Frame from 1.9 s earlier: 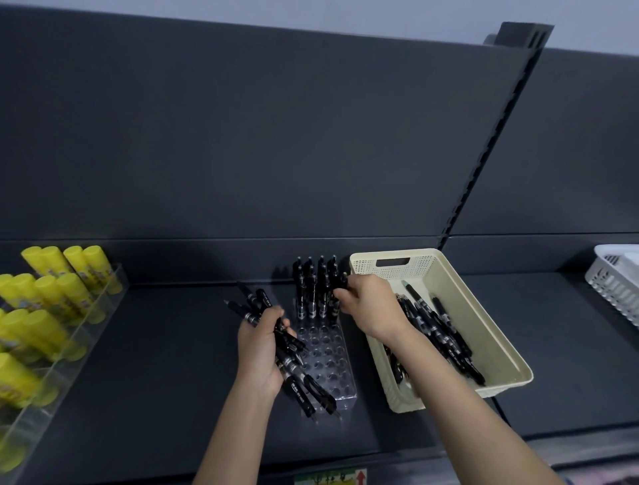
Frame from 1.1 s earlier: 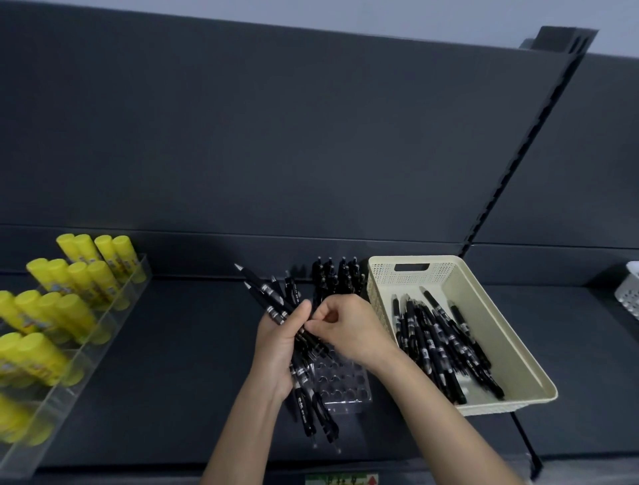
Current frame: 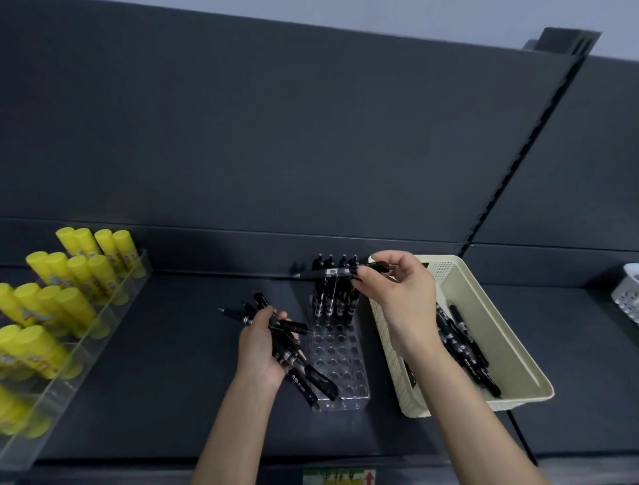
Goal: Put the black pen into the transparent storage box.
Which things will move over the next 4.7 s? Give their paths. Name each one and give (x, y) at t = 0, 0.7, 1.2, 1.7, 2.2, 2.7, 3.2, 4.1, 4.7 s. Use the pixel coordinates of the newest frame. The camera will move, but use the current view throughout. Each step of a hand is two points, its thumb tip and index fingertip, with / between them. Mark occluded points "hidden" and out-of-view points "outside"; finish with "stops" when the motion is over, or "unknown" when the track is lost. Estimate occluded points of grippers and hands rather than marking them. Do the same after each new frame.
bunch of black pens: (281, 348) (278, 353) (276, 355) (291, 359) (282, 353) (278, 355) (279, 351) (262, 341) (264, 344)
black pen: (342, 271) (328, 297) hidden hidden hidden hidden hidden hidden hidden
black pen: (280, 323) (279, 326) (276, 324) (314, 309) (349, 293) (346, 290) (333, 305) hidden hidden
black pen: hidden hidden hidden hidden hidden hidden hidden (376, 291) (347, 309)
left hand: (278, 306)/(281, 311) (275, 304)/(278, 313) (277, 297)/(278, 310) (281, 297)/(294, 308) (281, 310)/(284, 314) (275, 311)/(278, 316) (274, 309)/(277, 314) (256, 312)/(259, 316) (260, 311)/(263, 316)
right hand: (359, 269)/(369, 259) (326, 285)/(342, 295) (312, 305)/(337, 310) (337, 311)/(337, 304) (358, 285)/(359, 273) (352, 279)/(356, 271) (334, 297)/(340, 288) (379, 285)/(386, 298) (345, 301)/(351, 309)

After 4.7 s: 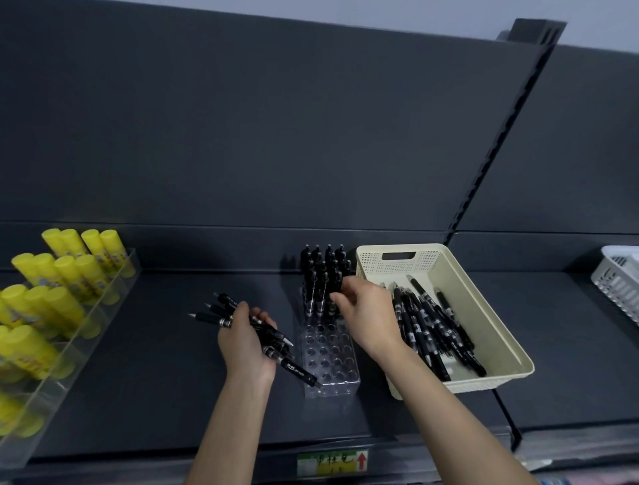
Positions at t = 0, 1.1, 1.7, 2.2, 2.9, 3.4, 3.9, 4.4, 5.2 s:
bunch of black pens: (256, 335) (269, 328) (270, 328) (289, 327) (260, 330) (255, 327) (258, 330) (260, 330) (266, 317)
black pen: hidden (370, 277) (346, 294) hidden hidden hidden hidden hidden hidden
black pen: hidden hidden hidden (314, 312) (323, 300) hidden hidden hidden hidden
black pen: hidden hidden hidden (299, 322) (270, 327) (276, 322) (306, 301) (342, 286) hidden
black pen: hidden hidden hidden (287, 320) (260, 328) (256, 324) (262, 329) (265, 328) (279, 312)
black pen: hidden hidden hidden (276, 318) (252, 326) (244, 325) (254, 329) (254, 327) (260, 321)
left hand: (251, 303)/(254, 308) (279, 310)/(281, 309) (287, 312)/(286, 312) (312, 320)/(313, 310) (277, 314)/(281, 306) (270, 311)/(273, 308) (269, 306)/(278, 310) (274, 316)/(278, 307) (277, 304)/(285, 299)
right hand: (333, 290)/(340, 297) (367, 267)/(370, 274) (347, 288)/(351, 297) (314, 311)/(313, 314) (323, 302)/(325, 306) (318, 305)/(323, 312) (319, 302)/(321, 295) (347, 280)/(343, 273) (324, 314)/(332, 322)

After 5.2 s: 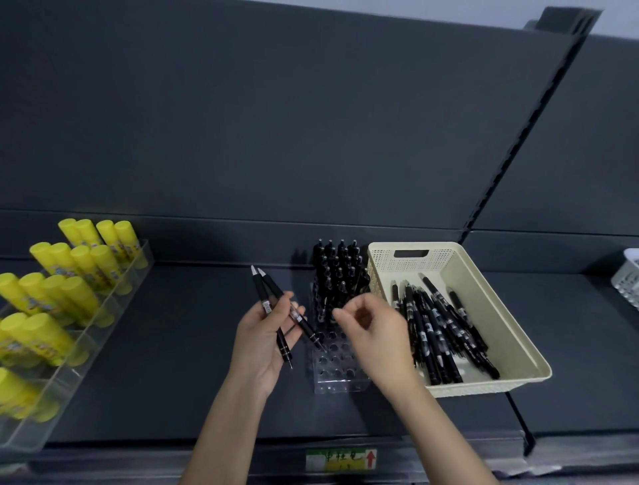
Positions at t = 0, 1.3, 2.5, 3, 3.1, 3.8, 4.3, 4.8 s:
black pen: (291, 307) (352, 293) hidden hidden hidden hidden hidden hidden
black pen: (272, 316) (280, 310) (348, 290) (379, 293) (375, 293) (362, 299) hidden hidden
left hand: (288, 299)/(296, 295) (283, 303)/(287, 302) (326, 319)/(321, 309) (351, 343)/(318, 300) (349, 344)/(321, 301) (350, 340)/(327, 298) (385, 271)/(363, 231) (457, 288)/(442, 254)
right hand: (336, 310)/(344, 319) (358, 292)/(354, 277) (381, 284)/(392, 290) (391, 275)/(393, 277) (384, 276)/(387, 276) (360, 293)/(365, 289) (415, 279)/(410, 284) (494, 284)/(488, 283)

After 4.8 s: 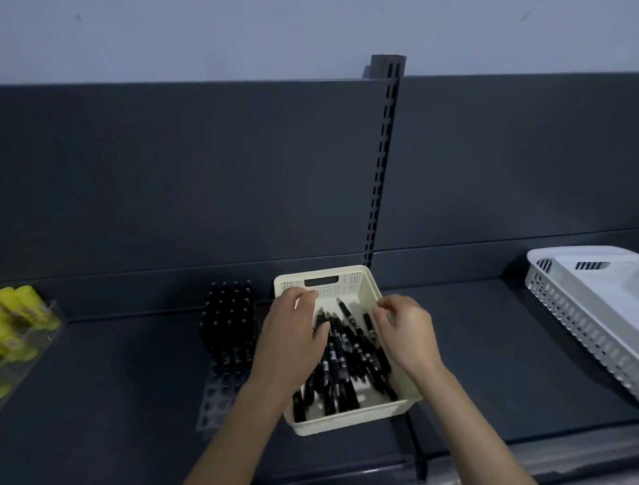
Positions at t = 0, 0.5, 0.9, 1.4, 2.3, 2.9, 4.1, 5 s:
bunch of black pens: hidden (326, 359) (331, 358) (338, 339) (380, 332) (308, 333) (163, 406) (154, 408)
cream plastic basket: (341, 346) (340, 345) (340, 345) (350, 345) (399, 346) (406, 342) stops
black pen: hidden hidden hidden hidden hidden (323, 343) (216, 339) (205, 356)
left hand: (328, 316)/(316, 284) (347, 357)/(318, 327) (345, 353)/(322, 336) (352, 322)/(345, 319) (382, 299)/(383, 305) (313, 293)/(304, 297) (166, 375)/(165, 371) (156, 375)/(154, 372)
right hand: (378, 306)/(377, 305) (383, 321)/(380, 304) (384, 320)/(378, 309) (410, 328)/(391, 309) (439, 311)/(430, 303) (329, 348)/(323, 340) (221, 333)/(219, 330) (202, 354)/(207, 358)

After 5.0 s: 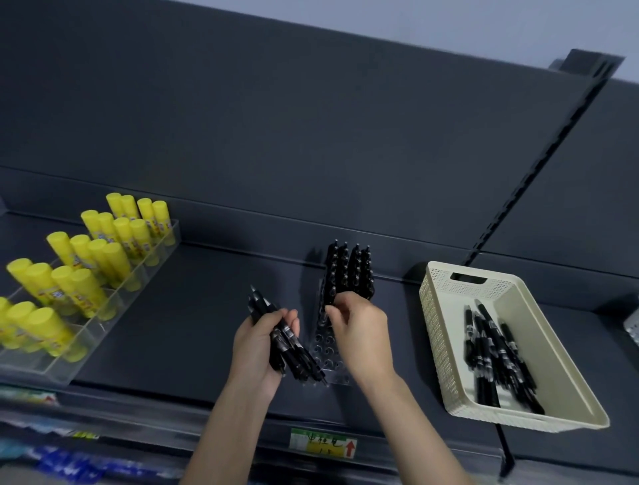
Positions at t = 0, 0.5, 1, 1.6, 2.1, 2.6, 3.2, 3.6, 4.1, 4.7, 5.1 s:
bunch of black pens: (285, 337) (277, 340) (278, 346) (274, 344) (286, 343) (280, 341) (298, 352) (293, 359) (283, 359) (289, 342) (303, 343)
black pen: hidden (308, 320) (358, 295) (332, 308) (344, 309) (335, 313) hidden hidden hidden hidden hidden
black pen: hidden hidden hidden hidden hidden hidden (307, 317) (358, 309) (354, 303) hidden hidden
left hand: (287, 310)/(284, 306) (281, 311)/(281, 310) (286, 322)/(283, 316) (277, 318)/(280, 316) (289, 317)/(293, 313) (284, 317)/(287, 312) (305, 320)/(302, 316) (301, 325)/(301, 325) (284, 326)/(283, 328) (293, 322)/(282, 312) (308, 318)/(308, 320)
right hand: (330, 303)/(332, 307) (324, 325)/(326, 321) (362, 285)/(359, 281) (328, 302)/(334, 302) (346, 306)/(349, 310) (341, 311)/(342, 315) (342, 343)/(334, 340) (369, 302)/(363, 298) (361, 289)/(360, 282) (348, 320)/(355, 325) (353, 335)/(349, 328)

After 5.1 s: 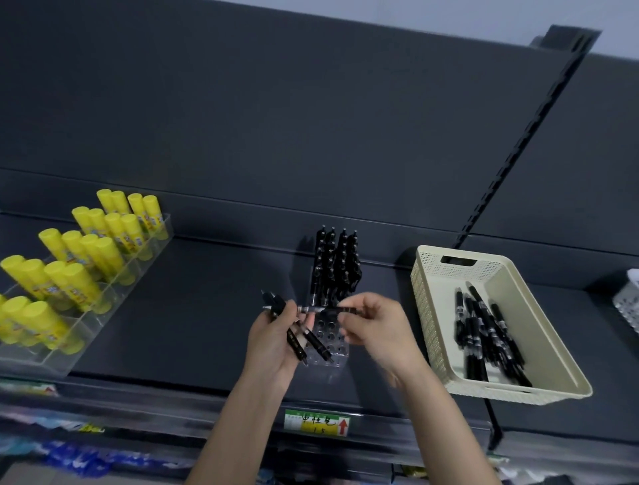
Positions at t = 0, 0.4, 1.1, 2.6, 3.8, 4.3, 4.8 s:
bunch of black pens: (294, 327) (291, 326) (279, 330) (281, 320) hidden hidden hidden
black pen: (324, 310) (354, 283) (354, 283) hidden hidden hidden hidden
black pen: hidden hidden hidden (297, 313) (318, 310) hidden hidden
black pen: hidden hidden hidden (281, 321) (269, 321) (273, 314) (350, 299)
left hand: (298, 303)/(298, 305) (296, 312)/(294, 307) (283, 314)/(282, 308) (291, 306)/(290, 300) (269, 308)/(274, 304) (270, 308)/(269, 304) (303, 333)/(291, 313)
right hand: (342, 318)/(337, 310) (382, 275)/(386, 271) (359, 271)/(362, 260) (313, 329)/(313, 334) (318, 302)/(323, 312) (322, 328)/(317, 333) (366, 294)/(366, 304)

